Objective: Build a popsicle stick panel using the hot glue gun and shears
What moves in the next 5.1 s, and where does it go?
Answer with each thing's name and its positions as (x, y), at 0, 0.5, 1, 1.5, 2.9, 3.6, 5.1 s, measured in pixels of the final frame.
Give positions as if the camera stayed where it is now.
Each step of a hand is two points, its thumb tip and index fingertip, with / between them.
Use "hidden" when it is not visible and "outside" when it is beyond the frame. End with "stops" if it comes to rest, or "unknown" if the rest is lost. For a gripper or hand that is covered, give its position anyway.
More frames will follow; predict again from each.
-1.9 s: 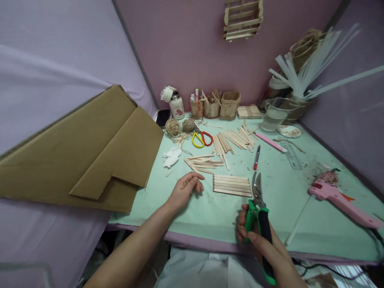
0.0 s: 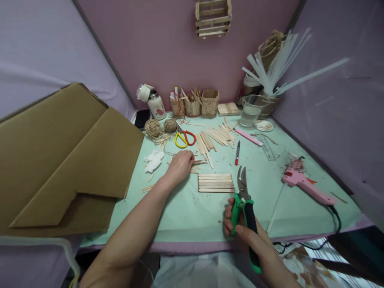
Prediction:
green and black shears: (244, 210) (243, 210) (244, 210) (244, 212) (243, 218) (240, 223) (273, 241)
wooden popsicle stick: (196, 162) (192, 149) (194, 160) (197, 162) (213, 180) (218, 190) (248, 203)
left hand: (192, 159)/(193, 162) (193, 156)/(192, 148) (198, 160)/(198, 152) (200, 154)/(207, 159) (221, 179)/(218, 179) (227, 191)/(223, 195) (263, 207)/(253, 212)
right hand: (237, 221)/(231, 203) (237, 221)/(230, 202) (237, 222)/(230, 201) (239, 224)/(232, 203) (240, 234)/(228, 209) (239, 247)/(227, 224) (272, 264)/(259, 243)

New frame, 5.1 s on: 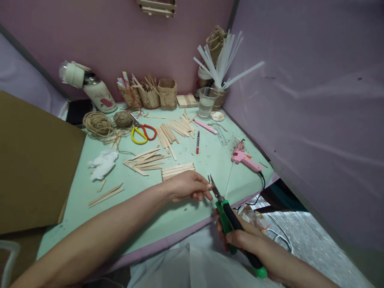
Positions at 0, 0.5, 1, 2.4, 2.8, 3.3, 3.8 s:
green and black shears: (226, 214) (261, 240) (266, 235) (198, 191) stops
wooden popsicle stick: (206, 187) (235, 208) (230, 201) hidden hidden hidden hidden
left hand: (218, 187)/(211, 194) (242, 210)/(241, 217) (247, 205)/(233, 205) (121, 171)/(127, 169) (148, 165)/(152, 168) (158, 155)/(155, 158) (159, 157)/(158, 157)
right hand: (225, 233)/(217, 219) (265, 266)/(248, 247) (265, 252)/(246, 236) (192, 203)/(187, 189) stops

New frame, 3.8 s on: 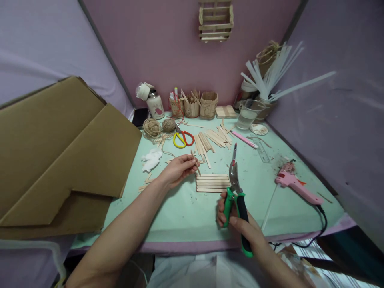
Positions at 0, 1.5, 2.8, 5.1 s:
green and black shears: (236, 202) (231, 206) (252, 215) (324, 260)
wooden popsicle stick: (196, 163) (208, 182) (232, 184) (260, 206)
left hand: (199, 160)/(197, 161) (213, 185)/(212, 181) (246, 187)/(236, 192) (272, 215)/(268, 217)
right hand: (231, 214)/(224, 196) (229, 225)/(223, 214) (254, 237)/(245, 226) (316, 273)/(286, 248)

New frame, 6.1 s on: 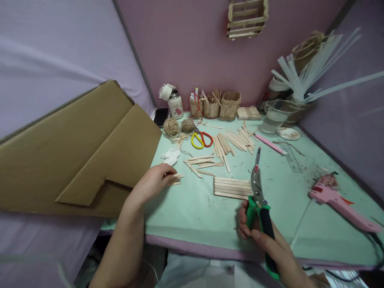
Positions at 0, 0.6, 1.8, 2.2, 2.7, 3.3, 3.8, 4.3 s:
green and black shears: (260, 213) (268, 210) (273, 208) (273, 209) (273, 208) (277, 229) (298, 240) (291, 238)
wooden popsicle stick: hidden (205, 160) (216, 161) (215, 167) (220, 171) (242, 182) (269, 192) (266, 198)
left hand: (174, 175)/(176, 176) (202, 156)/(202, 159) (212, 165)/(211, 164) (220, 165)/(215, 166) (224, 173)/(219, 167) (256, 181)/(249, 187) (288, 195)/(274, 201) (285, 201)/(272, 207)
right hand: (253, 225)/(243, 204) (261, 223)/(250, 201) (267, 219)/(256, 198) (266, 218)/(255, 198) (265, 218)/(255, 199) (276, 252)/(259, 221) (298, 263)/(275, 228) (292, 261)/(270, 229)

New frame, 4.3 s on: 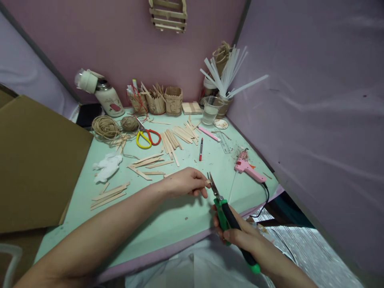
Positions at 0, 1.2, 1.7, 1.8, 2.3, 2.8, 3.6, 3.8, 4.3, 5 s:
green and black shears: (223, 211) (224, 219) (269, 251) (271, 250) (286, 247) (212, 200) stops
wooden popsicle stick: (206, 184) (206, 191) (245, 211) (254, 221) (235, 203) (172, 171) hidden hidden hidden hidden
wooden popsicle stick: hidden hidden hidden hidden hidden hidden (149, 160) (152, 159) (142, 154) (150, 165)
left hand: (216, 183)/(210, 191) (213, 192)/(210, 200) (247, 216)/(247, 223) (258, 227)/(257, 231) (247, 211)/(241, 217) (177, 173)/(178, 173) (137, 159)/(141, 159) (147, 163)/(150, 162) (148, 155)/(148, 153) (154, 159)/(156, 155)
right hand: (223, 231)/(211, 209) (225, 242)/(221, 237) (270, 270)/(252, 259) unknown

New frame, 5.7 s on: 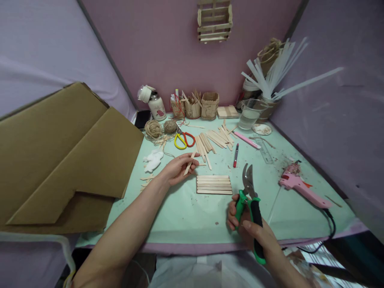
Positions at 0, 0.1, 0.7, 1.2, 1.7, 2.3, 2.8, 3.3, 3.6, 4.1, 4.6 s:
green and black shears: (249, 206) (249, 206) (245, 211) (268, 219) (263, 219) (262, 220) (311, 268) outside (280, 222) (249, 204) (248, 202)
wooden popsicle stick: (189, 164) (191, 165) (208, 166) (245, 179) (243, 184) (243, 186) (280, 216) (288, 245) (225, 191) (197, 175) (154, 178)
left hand: (194, 159)/(199, 155) (195, 158)/(201, 157) (215, 165)/(214, 165) (257, 181)/(249, 184) (255, 186)/(248, 190) (256, 190)/(247, 193) (291, 222)/(283, 226) (302, 253)/(298, 257) (233, 186)/(240, 187) (202, 173)/(206, 167) (154, 177)/(158, 170)
right hand: (245, 217)/(236, 200) (244, 217)/(236, 200) (244, 226)/(232, 206) (264, 239)/(253, 218) (261, 238)/(251, 222) (258, 240)/(254, 231) outside/(286, 263) outside (273, 235)/(258, 215) (239, 210)/(234, 196) (239, 209)/(233, 195)

